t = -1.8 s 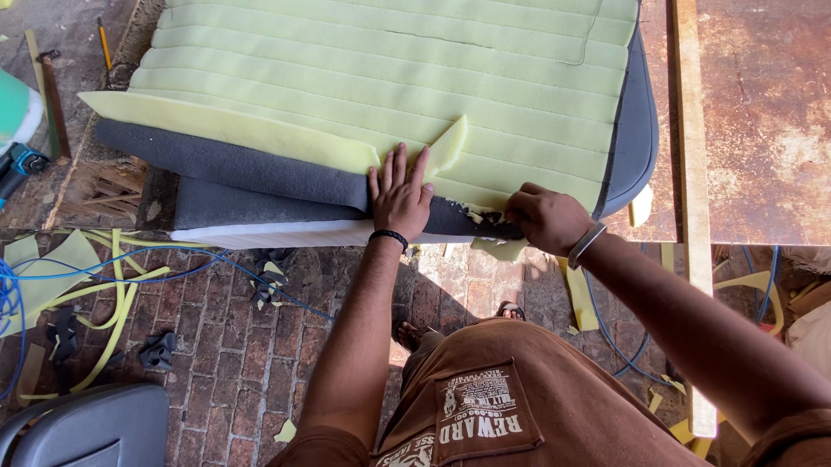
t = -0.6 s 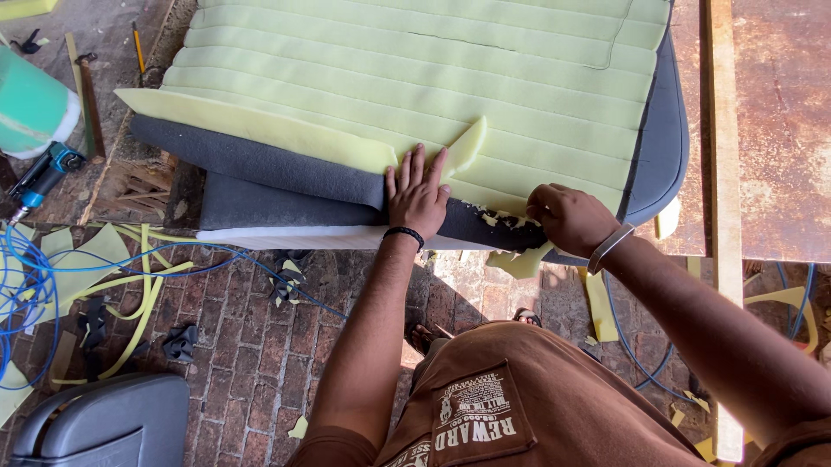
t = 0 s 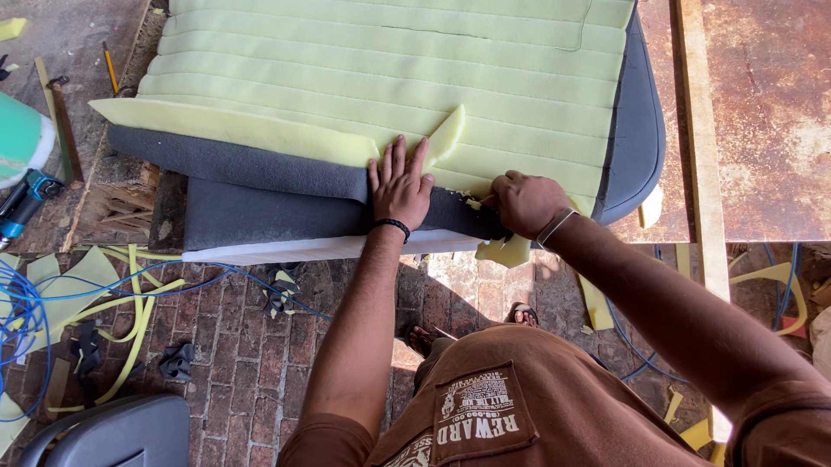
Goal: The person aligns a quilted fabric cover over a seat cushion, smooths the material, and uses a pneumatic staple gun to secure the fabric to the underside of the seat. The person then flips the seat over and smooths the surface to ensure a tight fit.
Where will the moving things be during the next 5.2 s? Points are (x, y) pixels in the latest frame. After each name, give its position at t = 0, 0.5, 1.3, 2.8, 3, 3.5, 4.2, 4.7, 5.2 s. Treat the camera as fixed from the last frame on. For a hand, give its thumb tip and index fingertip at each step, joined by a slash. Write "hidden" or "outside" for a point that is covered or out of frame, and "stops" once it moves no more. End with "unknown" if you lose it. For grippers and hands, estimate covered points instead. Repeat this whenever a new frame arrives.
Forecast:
quilted foam-backed seat cover with grey border: (383, 93) (380, 89) (377, 90) (394, 102) (390, 103) (401, 102) (409, 100) (401, 99) (397, 95)
left hand: (428, 176)/(422, 139) (427, 174)/(422, 138) (445, 171)/(435, 135) (536, 229)/(531, 188) (536, 237)/(530, 185) (544, 230)/(533, 178) (481, 210)/(469, 196) (478, 220)/(472, 193) (465, 210)/(455, 192)
right hand: (494, 195)/(500, 197) (518, 204)/(515, 194) (529, 223)/(535, 202) (567, 224)/(569, 215) (564, 222)/(569, 216) (594, 250)/(594, 250) (544, 230)/(537, 226) (523, 196)/(521, 193) (535, 190)/(538, 197)

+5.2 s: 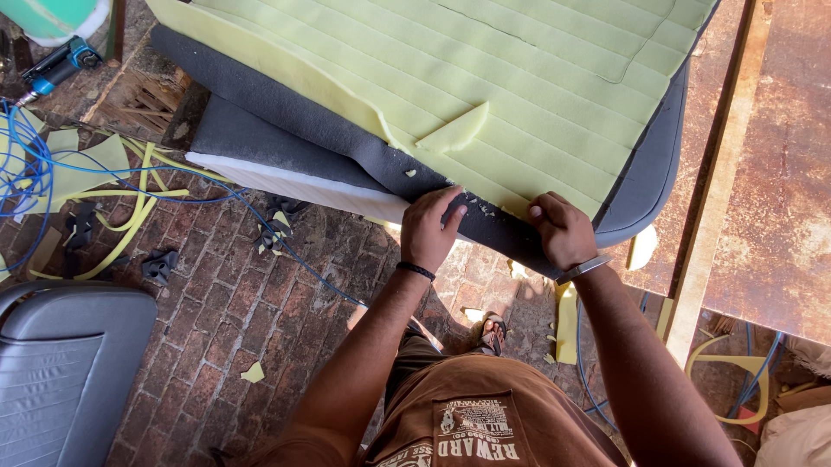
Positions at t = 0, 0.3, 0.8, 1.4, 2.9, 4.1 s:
quilted foam-backed seat cover with grey border: (435, 75) (436, 76) (445, 76) (456, 81) (341, 59) (325, 23)
long yellow foam strip: (273, 62) (273, 62) (273, 62) (273, 62) (273, 62) (294, 111)
triangular yellow foam scrap: (457, 131) (457, 131) (457, 131) (450, 135) (249, 230) hidden
left hand: (463, 205)/(459, 185) (446, 179)/(443, 180) (457, 189)/(452, 189) (445, 162)/(439, 159) (232, 212)/(241, 209) (220, 100)/(223, 96)
right hand: (535, 207)/(536, 215) (533, 208)/(535, 215) (535, 200)/(540, 203) (535, 210)/(543, 212) (270, 201)/(277, 197) (207, 85)/(217, 80)

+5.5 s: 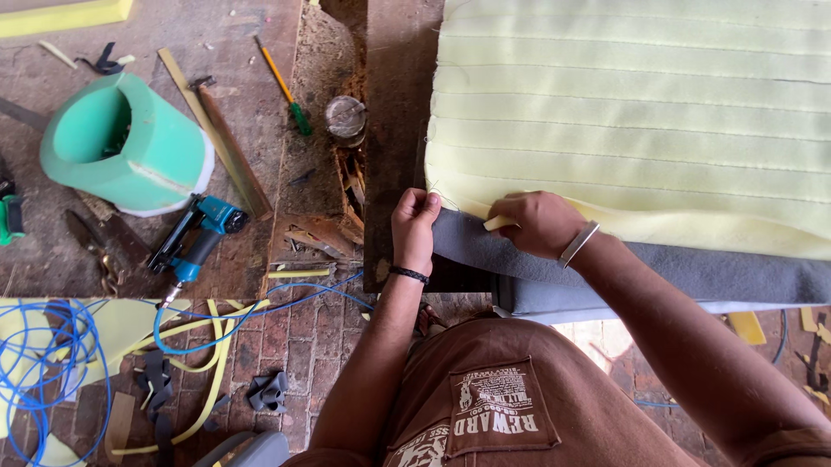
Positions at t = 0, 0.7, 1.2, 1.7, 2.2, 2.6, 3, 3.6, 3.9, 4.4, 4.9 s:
quilted foam-backed seat cover with grey border: (662, 130) (684, 141) (709, 159) (703, 163) (712, 159) (709, 163) (714, 154) (701, 164) (702, 162) (697, 155) (694, 149)
long yellow foam strip: (688, 233) (652, 271) (669, 256) (620, 234) (694, 214) (630, 237) (681, 235) (664, 224) (652, 216) (661, 219) (721, 199)
left hand: (434, 193)/(434, 202) (440, 204)/(439, 212) (583, 251)/(591, 227) (567, 210)/(583, 207) (552, 205)/(565, 203) (551, 207)/(559, 205) (549, 207)/(558, 205) (655, 229)/(634, 220) (642, 218)/(615, 212) (632, 210)/(622, 212) (629, 211)/(619, 215)
right hand: (498, 234)/(492, 221) (577, 237)/(579, 232) (608, 220)/(682, 191) (560, 244)/(595, 218) (605, 236)/(656, 219) (645, 241)/(651, 233) (648, 248)/(694, 217) (622, 271)/(669, 250) (628, 239)/(664, 232) (660, 244)/(716, 222) (739, 235)/(755, 228)

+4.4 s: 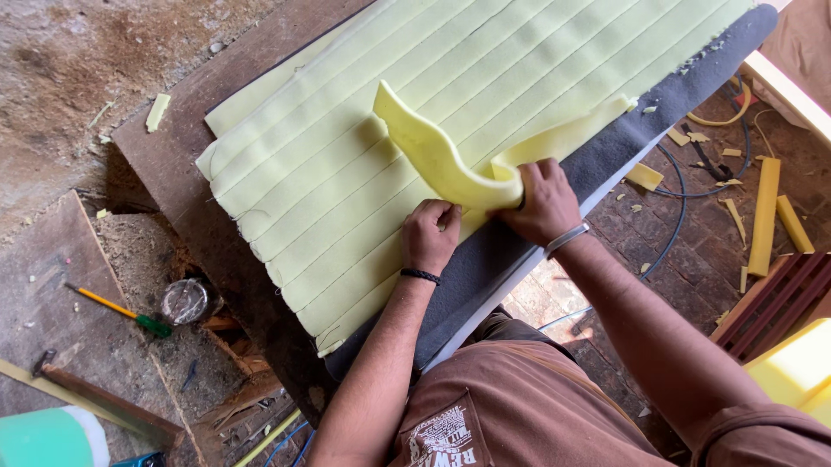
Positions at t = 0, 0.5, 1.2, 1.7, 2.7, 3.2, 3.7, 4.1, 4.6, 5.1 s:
quilted foam-backed seat cover with grey border: (467, 130) (461, 128) (459, 128) (459, 131) (454, 123) (459, 125) (463, 125) (462, 100) (478, 98) (487, 91)
long yellow foam strip: (487, 188) (519, 137) (531, 95) (528, 69) (549, 31) (548, 33) (587, 45) outside (780, 181) (780, 181)
long wooden slat: (789, 93) (789, 93) (789, 93) (789, 93) (789, 93) (789, 93) (789, 93) (789, 93) (789, 93) (770, 35)
left hand: (456, 205)/(451, 211) (454, 206)/(450, 214) (470, 210)/(466, 205) (510, 174)/(518, 169) (507, 176)/(515, 173) (504, 179)/(512, 176) (502, 174)/(512, 173) (506, 172)/(515, 170) (540, 150)/(547, 141) (535, 128)/(529, 125)
right hand: (499, 210)/(520, 166) (547, 157)/(553, 145) (525, 195)/(557, 137) (563, 143)/(567, 129) (592, 132)/(620, 87) (609, 110)/(615, 102) (751, 115)/(725, 121) outside (639, 160)/(644, 137) (782, 80)/(805, 68)

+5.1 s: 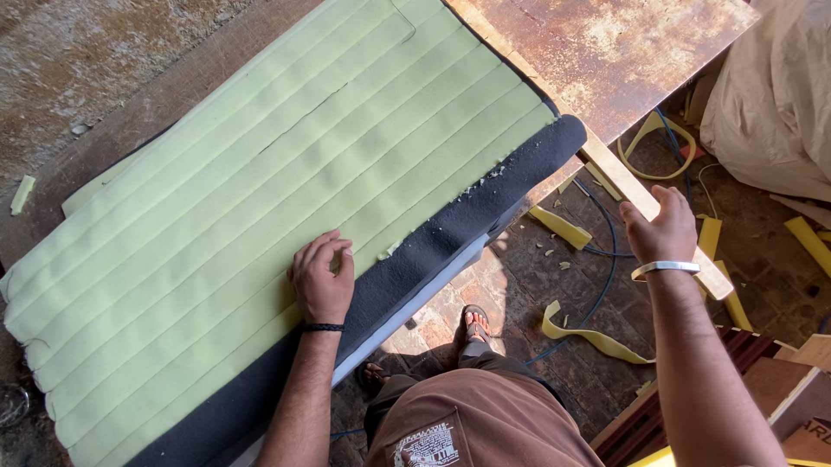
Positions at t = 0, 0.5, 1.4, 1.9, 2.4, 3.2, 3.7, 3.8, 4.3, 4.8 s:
quilted foam-backed seat cover with grey border: (292, 214) (309, 222) (314, 224) (319, 217) (309, 216) (300, 225) (301, 223) (299, 220) (301, 214) (305, 215)
left hand: (348, 250)/(348, 242) (438, 264)/(410, 226) (363, 231)/(366, 235) (402, 235)/(402, 230) (367, 253)/(369, 254) (370, 233)/(375, 235) (392, 243)/(385, 243) (395, 245)/(389, 242) (362, 238)/(361, 240) (376, 238)/(376, 241)
right hand: (619, 204)/(650, 189) (472, 217)/(472, 172) (455, 235)/(447, 201) (459, 209)/(451, 179) (461, 209)/(451, 180) (525, 201)/(525, 191) (485, 216)/(480, 220) (476, 212)/(474, 223) stops

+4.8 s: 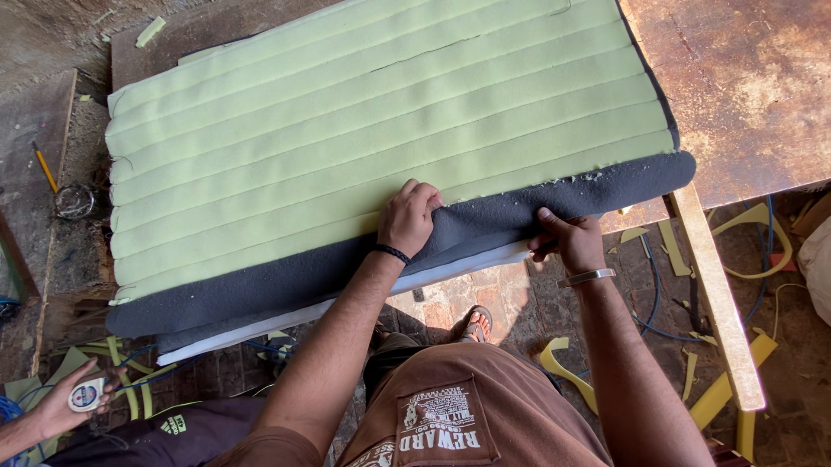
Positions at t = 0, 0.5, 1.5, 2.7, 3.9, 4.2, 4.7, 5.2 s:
quilted foam-backed seat cover with grey border: (383, 149) (382, 154) (374, 138) (369, 96) (346, 108) (350, 105) (353, 102) (361, 105)
left hand: (437, 198)/(435, 201) (399, 172)/(407, 192) (376, 194)/(390, 193) (358, 225)/(321, 206) (313, 194)/(288, 167) (318, 198)/(284, 171) (310, 191)/(276, 172) (421, 163)/(402, 163)
right hand: (543, 210)/(539, 224) (541, 213)/(536, 228) (492, 206)/(505, 164) (434, 196)/(419, 173) (370, 178)/(369, 173) (369, 159)/(356, 148) (461, 180)/(465, 132) (488, 163)/(489, 133)

